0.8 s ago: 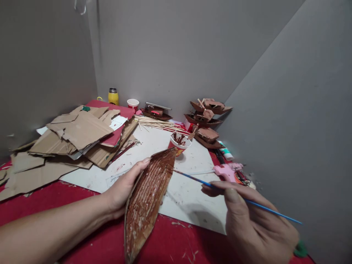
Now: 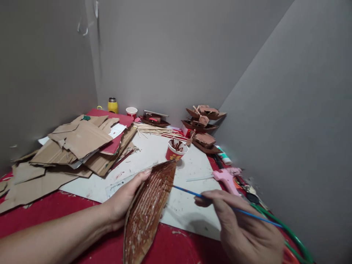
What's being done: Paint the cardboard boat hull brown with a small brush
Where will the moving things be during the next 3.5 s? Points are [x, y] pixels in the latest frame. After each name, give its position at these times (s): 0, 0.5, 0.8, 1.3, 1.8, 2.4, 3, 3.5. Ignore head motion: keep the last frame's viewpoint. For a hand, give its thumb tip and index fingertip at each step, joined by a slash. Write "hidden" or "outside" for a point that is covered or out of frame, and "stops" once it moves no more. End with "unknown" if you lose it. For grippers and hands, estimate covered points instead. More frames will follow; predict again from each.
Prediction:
small blue paintbrush: [224, 205] [215, 203] [217, 206] [221, 209] [243, 192] [225, 201] [209, 204] [205, 217]
left hand: [152, 171]/[164, 175] [153, 172]/[163, 177] [152, 171]/[162, 175] [152, 171]/[162, 174] [154, 173]/[166, 183] [152, 174]/[168, 189] [151, 173]/[169, 202] [152, 175]/[168, 198]
right hand: [209, 199]/[203, 198] [207, 199]/[200, 195] [210, 201]/[202, 199] [210, 205]/[206, 200] [234, 187]/[225, 185] [217, 198]/[209, 195] [204, 203]/[196, 195] [204, 222]/[195, 210]

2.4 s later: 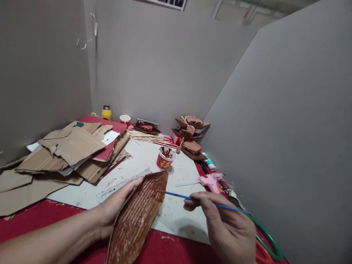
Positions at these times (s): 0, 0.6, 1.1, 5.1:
small blue paintbrush: [205, 202] [192, 205] [187, 216] hidden
left hand: [143, 180]/[158, 193] [142, 179]/[158, 206] [143, 180]/[158, 202] [142, 180]/[157, 199]
right hand: [199, 199]/[192, 197] [188, 205]/[180, 197] [187, 221]/[179, 210] unknown

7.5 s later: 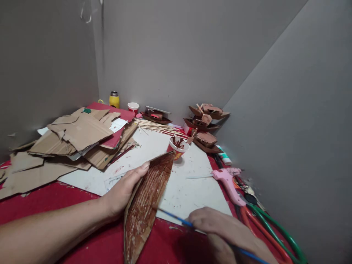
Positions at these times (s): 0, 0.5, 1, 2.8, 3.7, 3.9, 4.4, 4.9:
small blue paintbrush: hidden [222, 228] hidden [195, 236] hidden hidden [203, 239] hidden
left hand: [148, 164]/[160, 164] [150, 167]/[164, 164] [150, 168]/[165, 165] [151, 165]/[158, 181] [144, 163]/[156, 162] [145, 161]/[158, 162] [144, 163]/[157, 162] [146, 164]/[160, 163]

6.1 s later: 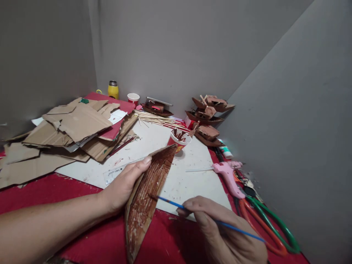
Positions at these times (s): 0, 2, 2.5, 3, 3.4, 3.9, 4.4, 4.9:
brown cardboard boat hull: [147, 199] [145, 197] [146, 198] [143, 194] [127, 154] [152, 180] [165, 189] [188, 191]
small blue paintbrush: [206, 218] [211, 222] [217, 224] [223, 225] [204, 179] [202, 198] [198, 203] [212, 196]
left hand: [151, 158]/[167, 157] [149, 156]/[158, 162] [148, 157]/[158, 159] [144, 152]/[159, 161] [121, 130]/[137, 132] unknown
right hand: [195, 213]/[186, 210] [204, 219]/[193, 213] unknown

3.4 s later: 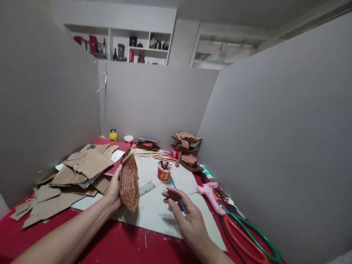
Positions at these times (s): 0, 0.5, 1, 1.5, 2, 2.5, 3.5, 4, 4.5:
brown cardboard boat hull: [129, 183] [141, 188] [152, 197] [165, 197] [176, 200] [178, 205] [172, 209] [156, 203] [153, 199]
small blue paintbrush: [178, 194] [176, 205] [179, 214] [188, 208] [200, 200] [202, 204] [197, 209] [178, 197] [187, 185]
flat metal ruler: [144, 190] [144, 190] [144, 190] [144, 190] [144, 190] [140, 191] [135, 188] [99, 155] [94, 153]
right hand: [169, 201]/[166, 191] [152, 219]/[162, 191] [160, 216]/[163, 197] [172, 213]/[170, 199] [188, 225]/[187, 196] [192, 231]/[188, 200] [185, 234]/[184, 204] [167, 223]/[166, 197] [177, 198]/[174, 181]

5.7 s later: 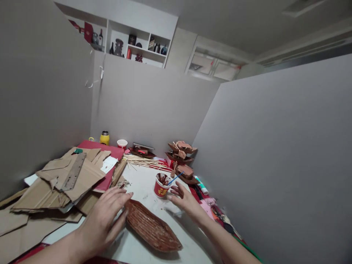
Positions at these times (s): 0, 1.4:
small blue paintbrush: [172, 180] [157, 162]
red paper cup of brown paint: [162, 186] [148, 167]
left hand: [122, 210]/[133, 197] [128, 219]/[136, 217]
right hand: [169, 189]/[168, 182] [153, 168]/[153, 165]

